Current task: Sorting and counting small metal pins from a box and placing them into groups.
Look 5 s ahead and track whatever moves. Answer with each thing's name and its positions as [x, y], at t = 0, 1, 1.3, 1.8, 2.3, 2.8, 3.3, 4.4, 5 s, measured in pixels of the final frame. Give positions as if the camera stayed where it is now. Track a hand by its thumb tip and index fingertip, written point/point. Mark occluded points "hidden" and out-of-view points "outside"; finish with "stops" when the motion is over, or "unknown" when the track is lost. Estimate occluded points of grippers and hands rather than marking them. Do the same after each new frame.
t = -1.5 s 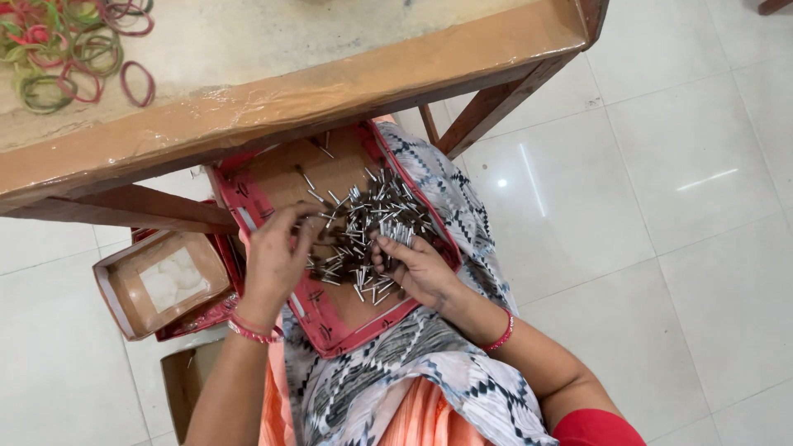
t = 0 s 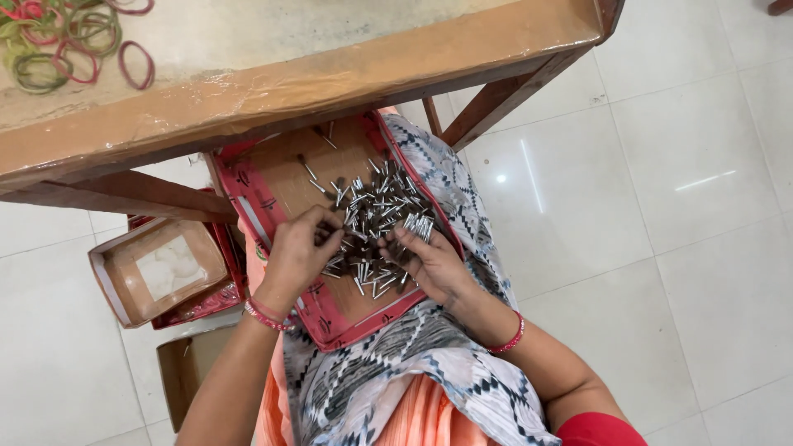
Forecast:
bundle of metal pins: [414, 232] [388, 233] [398, 225] [408, 222] [402, 225] [382, 251] [391, 251] [408, 246] [402, 233]
left hand: [341, 237]/[336, 223] [379, 279]/[374, 210] [380, 262]/[370, 206] [351, 240]/[346, 230] [375, 254]/[365, 246] [357, 258]/[354, 245] [321, 183]/[312, 172] [328, 257]/[323, 245] [334, 262]/[337, 249]
right hand: [405, 228]/[394, 227] [382, 237]/[368, 228] [384, 224]/[368, 225] [403, 214]/[388, 213] [394, 218]/[374, 217] [371, 257]/[357, 261] [374, 255]/[376, 268] [394, 241]/[393, 249] [388, 227]/[381, 233]

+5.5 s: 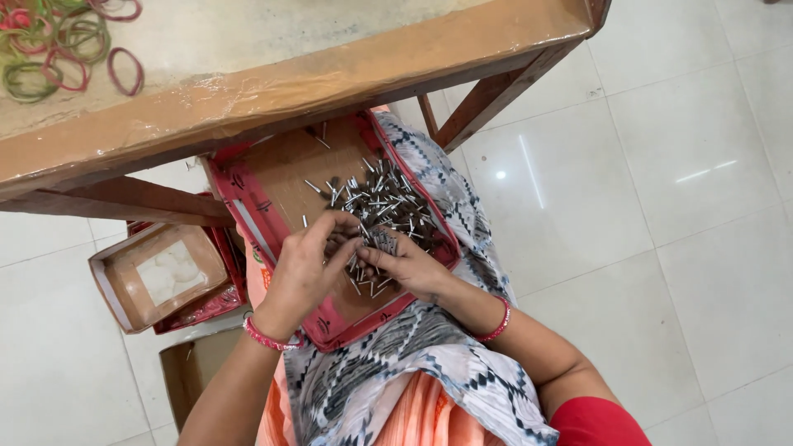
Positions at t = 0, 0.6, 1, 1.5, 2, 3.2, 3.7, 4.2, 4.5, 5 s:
bundle of metal pins: [382, 245] [381, 231] [379, 234] [395, 240] [387, 235] [397, 241] [398, 231] [398, 228] [400, 229] [389, 235]
left hand: [357, 242]/[352, 224] [365, 271]/[362, 257] [360, 263]/[355, 249] [301, 200]/[315, 179] [343, 241]/[341, 227] [348, 243]/[343, 235] [352, 251]/[349, 238] [368, 263]/[363, 250] [365, 264]/[358, 249] [359, 258]/[356, 249]
right hand: [364, 249]/[360, 248] [372, 228]/[361, 231] [369, 230]/[358, 236] [375, 245]/[375, 248] [378, 234]/[365, 235] [383, 246]/[378, 238] [390, 225]/[375, 225] [389, 225]/[375, 228] [389, 221]/[372, 228] [379, 233]/[365, 231]

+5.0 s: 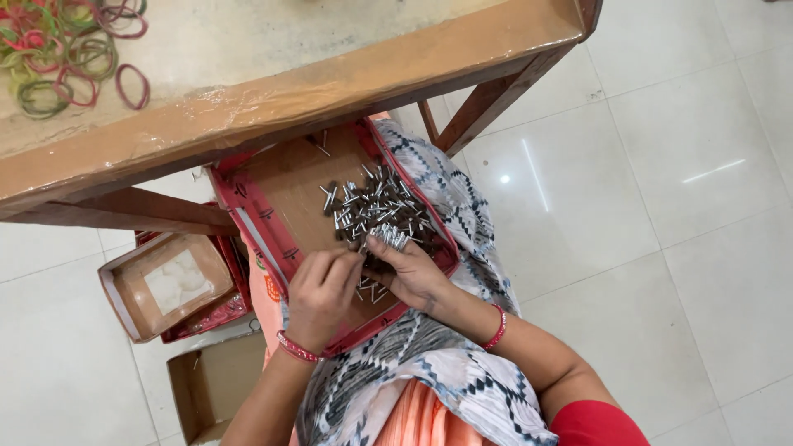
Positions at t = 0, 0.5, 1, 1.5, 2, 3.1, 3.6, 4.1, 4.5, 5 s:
bundle of metal pins: [389, 240] [387, 248] [397, 235] [411, 235] [399, 236] [406, 238] [395, 242] [384, 254] [390, 235] [379, 251]
left hand: [358, 264]/[355, 255] [345, 236]/[343, 228] [351, 233]/[352, 218] [344, 213]/[348, 203] [382, 267]/[379, 249] [345, 259]/[353, 245] [345, 252]/[341, 243] [358, 251]/[357, 232] [370, 264]/[371, 246] [344, 279]/[340, 261]
right hand: [379, 239]/[365, 236] [375, 256]/[366, 254] [385, 237]/[378, 232] [397, 234]/[391, 233] [388, 241]/[378, 232] [395, 246]/[387, 236] [384, 251]/[379, 243] [364, 265]/[357, 268] [383, 235]/[368, 238] [363, 263]/[358, 261]

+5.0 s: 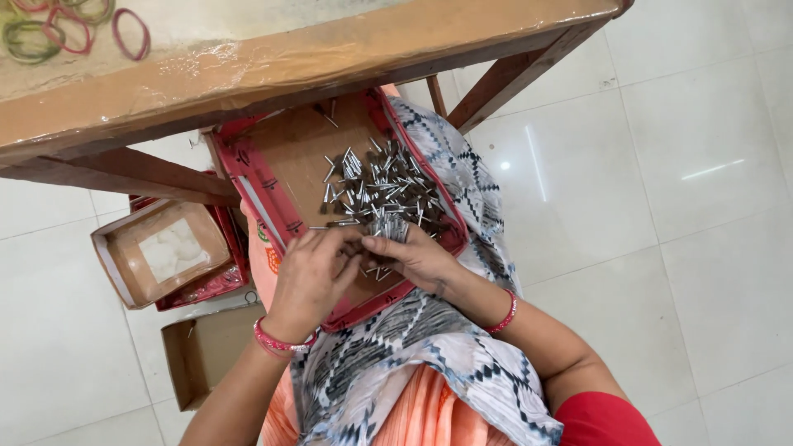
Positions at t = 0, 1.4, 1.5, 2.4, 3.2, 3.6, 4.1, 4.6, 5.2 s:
bundle of metal pins: [388, 230] [437, 207] [439, 209] [408, 216] [405, 213] [402, 220] [447, 196] [422, 214] [420, 212]
left hand: [352, 257]/[349, 238] [382, 244]/[377, 225] [371, 242]/[371, 223] [379, 242]/[391, 220] [378, 228]/[371, 218] [402, 260]/[396, 183] [390, 245]/[392, 228] [386, 232]/[386, 222] [356, 263]/[355, 249]
right hand: [371, 242]/[365, 239] [425, 205]/[413, 207] [426, 207]/[413, 209] [398, 214]/[387, 209] [397, 216]/[386, 204] [384, 231]/[375, 217] [428, 200]/[421, 198] [407, 215]/[394, 223] [406, 221]/[398, 213]

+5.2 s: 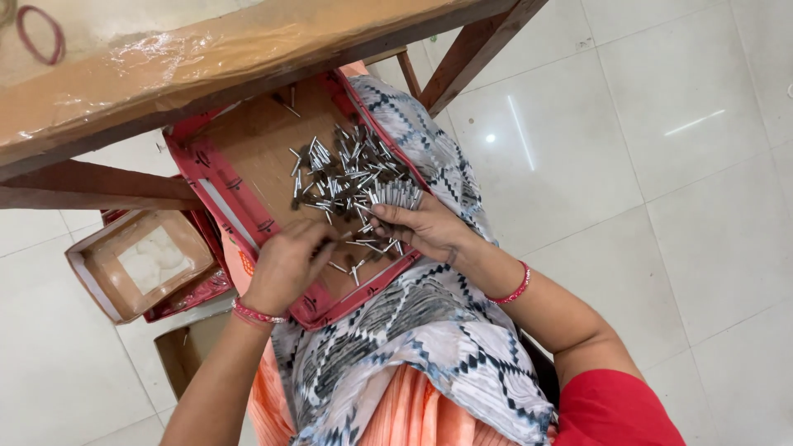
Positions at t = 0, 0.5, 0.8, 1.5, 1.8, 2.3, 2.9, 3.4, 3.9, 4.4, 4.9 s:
bundle of metal pins: [395, 198] [378, 208] [385, 223] [399, 205] [382, 201] [396, 201] [388, 191] [394, 193] [387, 210] [382, 218] [386, 208]
left hand: [336, 256]/[333, 242] [360, 239]/[335, 186] [384, 264]/[387, 193] [328, 174]/[312, 166] [359, 219]/[352, 202] [329, 177]/[348, 158] [361, 230]/[376, 217] [366, 203]/[350, 184] [381, 256]/[394, 188] [326, 187]/[337, 156] [298, 182]/[298, 171]
right hand: [381, 208]/[373, 201] [365, 219]/[355, 203] [360, 241]/[350, 224] [384, 206]/[376, 202] [367, 207]/[359, 200] [381, 202]/[375, 199] [378, 193]/[365, 193] [377, 196]/[372, 182] [368, 224]/[360, 201] [364, 229]/[357, 223] [366, 218]/[360, 206]

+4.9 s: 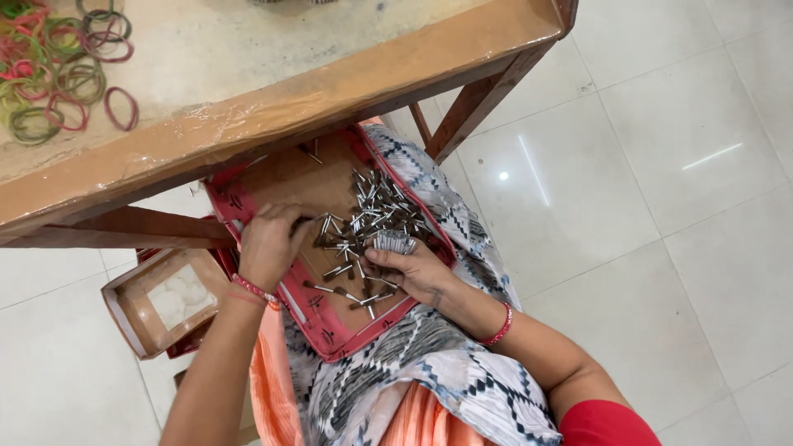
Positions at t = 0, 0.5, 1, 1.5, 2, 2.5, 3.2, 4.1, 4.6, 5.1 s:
bundle of metal pins: [393, 245] [396, 231] [381, 251] [392, 248] [395, 237] [399, 238] [408, 239] [400, 255] [412, 240] [417, 231]
left hand: [312, 224]/[311, 215] [348, 256]/[342, 241] [386, 287]/[371, 227] [326, 235]/[318, 222] [356, 250]/[353, 233] [372, 256]/[368, 240] [346, 224]/[344, 213] [397, 295]/[406, 235] [332, 208]/[337, 196] [351, 215]/[358, 195]
right hand: [374, 255]/[369, 244] [382, 231]/[377, 222] [368, 262]/[360, 247] [373, 260]/[367, 255] [380, 244]/[374, 234] [383, 245]/[376, 233] [393, 244]/[388, 232] [379, 272]/[370, 251] [390, 246]/[383, 241] [400, 233]/[397, 225]

